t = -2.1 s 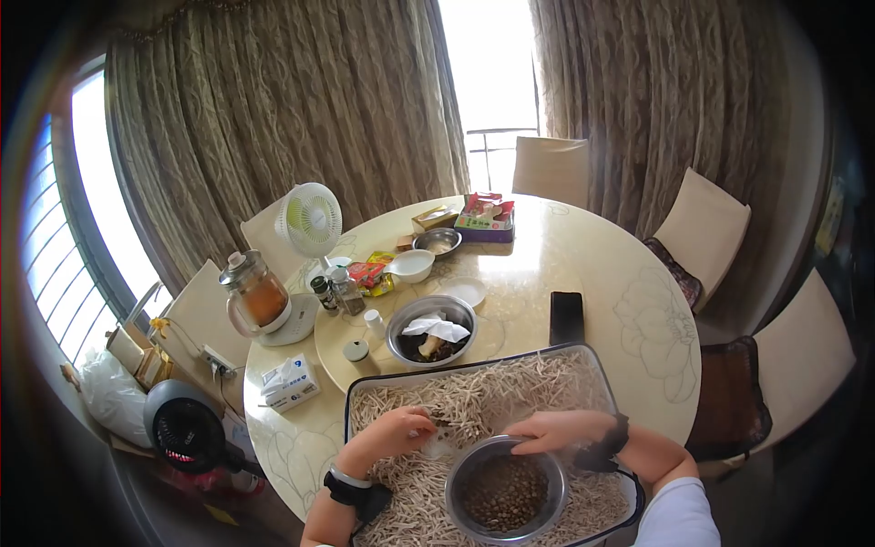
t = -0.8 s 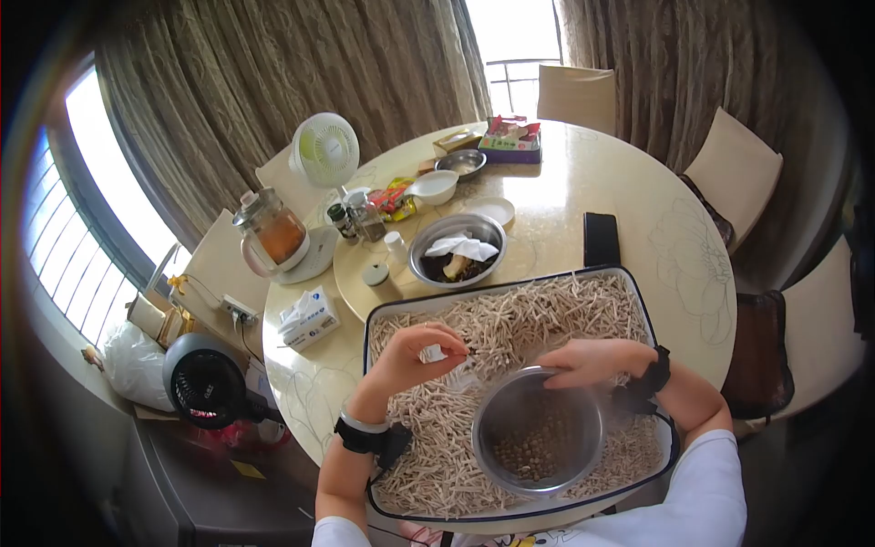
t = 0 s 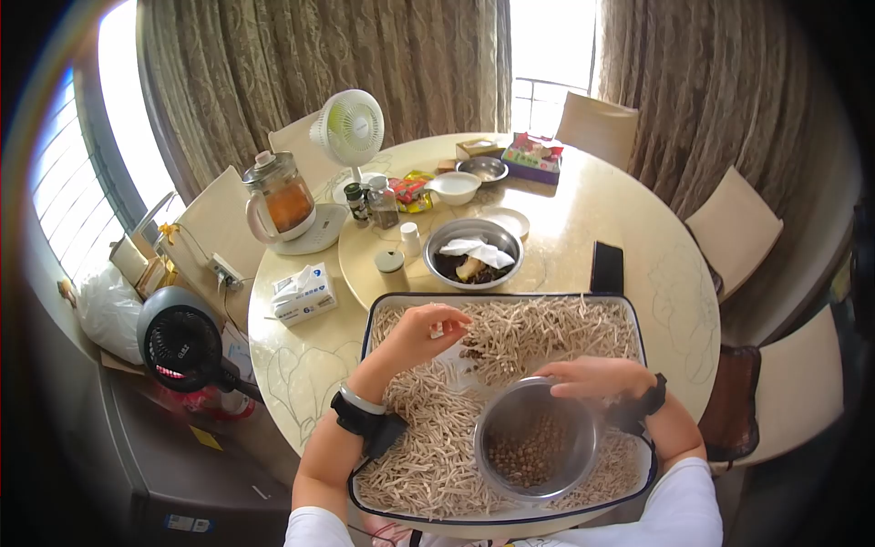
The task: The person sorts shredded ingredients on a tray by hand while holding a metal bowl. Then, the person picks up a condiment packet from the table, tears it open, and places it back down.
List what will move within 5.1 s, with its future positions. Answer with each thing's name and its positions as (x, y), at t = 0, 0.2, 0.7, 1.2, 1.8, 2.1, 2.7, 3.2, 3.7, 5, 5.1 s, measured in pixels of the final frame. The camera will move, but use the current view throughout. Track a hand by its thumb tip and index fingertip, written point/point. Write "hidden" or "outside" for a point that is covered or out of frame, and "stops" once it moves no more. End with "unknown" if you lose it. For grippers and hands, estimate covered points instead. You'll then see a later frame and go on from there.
yellow condiment packet: (417, 198) (417, 198) (417, 198) (418, 201) (417, 181) (421, 160) (492, 211) (462, 342) (445, 328) (451, 351) (445, 349)
left hand: (462, 330)/(469, 322) (462, 324)/(468, 314) (471, 333)/(477, 324) (489, 357)/(493, 351) (486, 357)/(489, 350) (483, 353)/(488, 343) (454, 301)/(436, 262) (456, 312)/(466, 294) (437, 291)/(438, 282) (439, 298)/(449, 297) (433, 296)/(441, 294)
right hand: (549, 390)/(534, 374) (554, 385)/(546, 364) (460, 172)/(461, 170) (423, 213)/(413, 204) (428, 167)/(425, 160) (438, 129)/(428, 118) (517, 154)/(492, 149) (494, 295)/(449, 301) (454, 297)/(452, 271) (419, 293)/(442, 292) (408, 288)/(430, 292)

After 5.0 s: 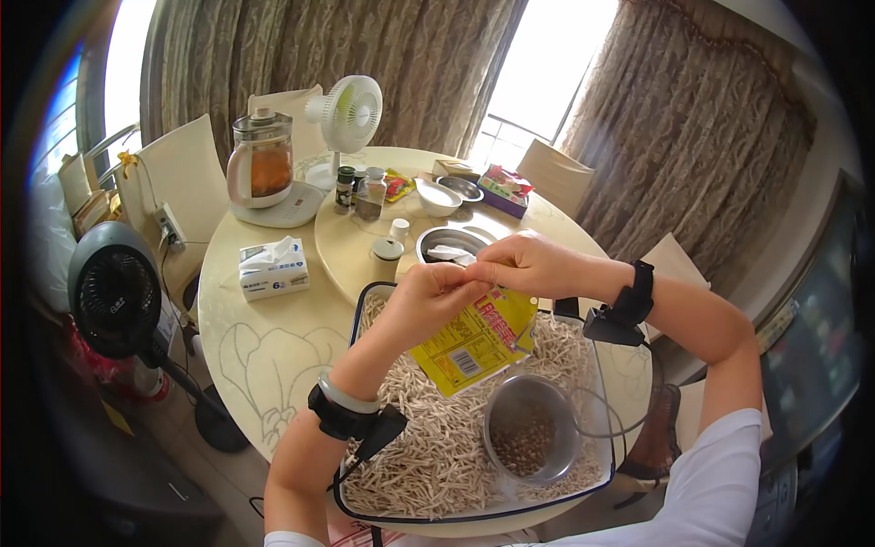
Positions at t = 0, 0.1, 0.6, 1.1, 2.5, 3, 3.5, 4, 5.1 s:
yellow condiment packet: (473, 338) (470, 335) (475, 281) (494, 255) (569, 404) (576, 416) (568, 430) (571, 431) (591, 423)
left hand: (483, 283)/(483, 285) (481, 280)/(480, 281) (461, 263)/(461, 258) (470, 270)/(469, 256) (548, 433)/(565, 405) (566, 481)/(594, 452) (584, 477)/(608, 455) (577, 484)/(602, 450) (566, 463)/(598, 421)
right hand: (472, 274)/(477, 280) (466, 266)/(469, 277) (448, 228)/(449, 245) (476, 192)/(473, 217) (625, 399)/(624, 384) (637, 473)/(644, 462) (630, 482)/(634, 470) (628, 478)/(637, 469) (635, 436)/(648, 429)

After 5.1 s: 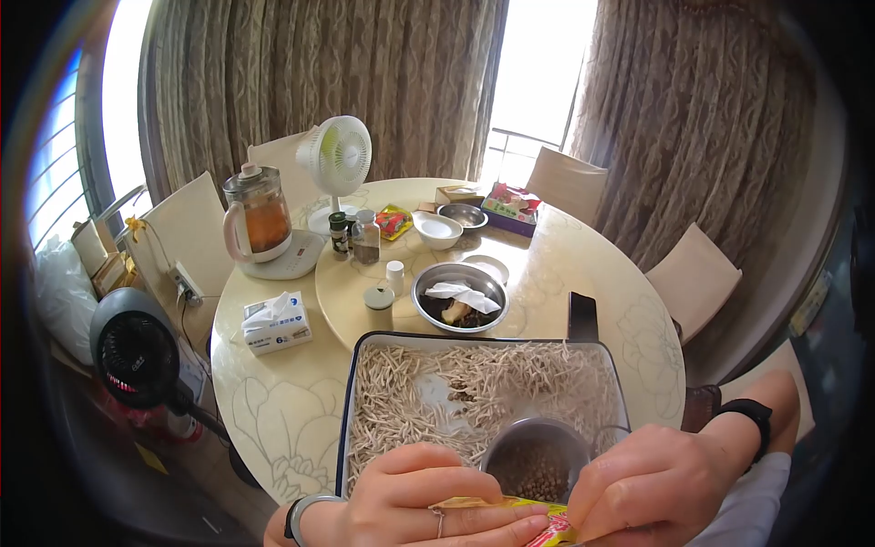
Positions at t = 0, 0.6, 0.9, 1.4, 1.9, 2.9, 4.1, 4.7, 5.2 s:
yellow condiment packet: (533, 520) (514, 506) (538, 511) (522, 513) (501, 424) (513, 468) (490, 530) (520, 527) (507, 377)
left hand: outside/(540, 520) (495, 507)/(508, 483) (504, 546)/(543, 507) outside/(538, 526) (485, 449)/(488, 427) (506, 477)/(530, 450) outside (493, 540)/(515, 512) (491, 410)/(490, 363)
right hand: (584, 540)/(599, 536) (578, 496)/(576, 484) (579, 526)/(594, 517) outside/(596, 541) (558, 421)/(564, 411) (558, 462)/(587, 452) outside (571, 529)/(583, 515) (545, 329)/(563, 327)

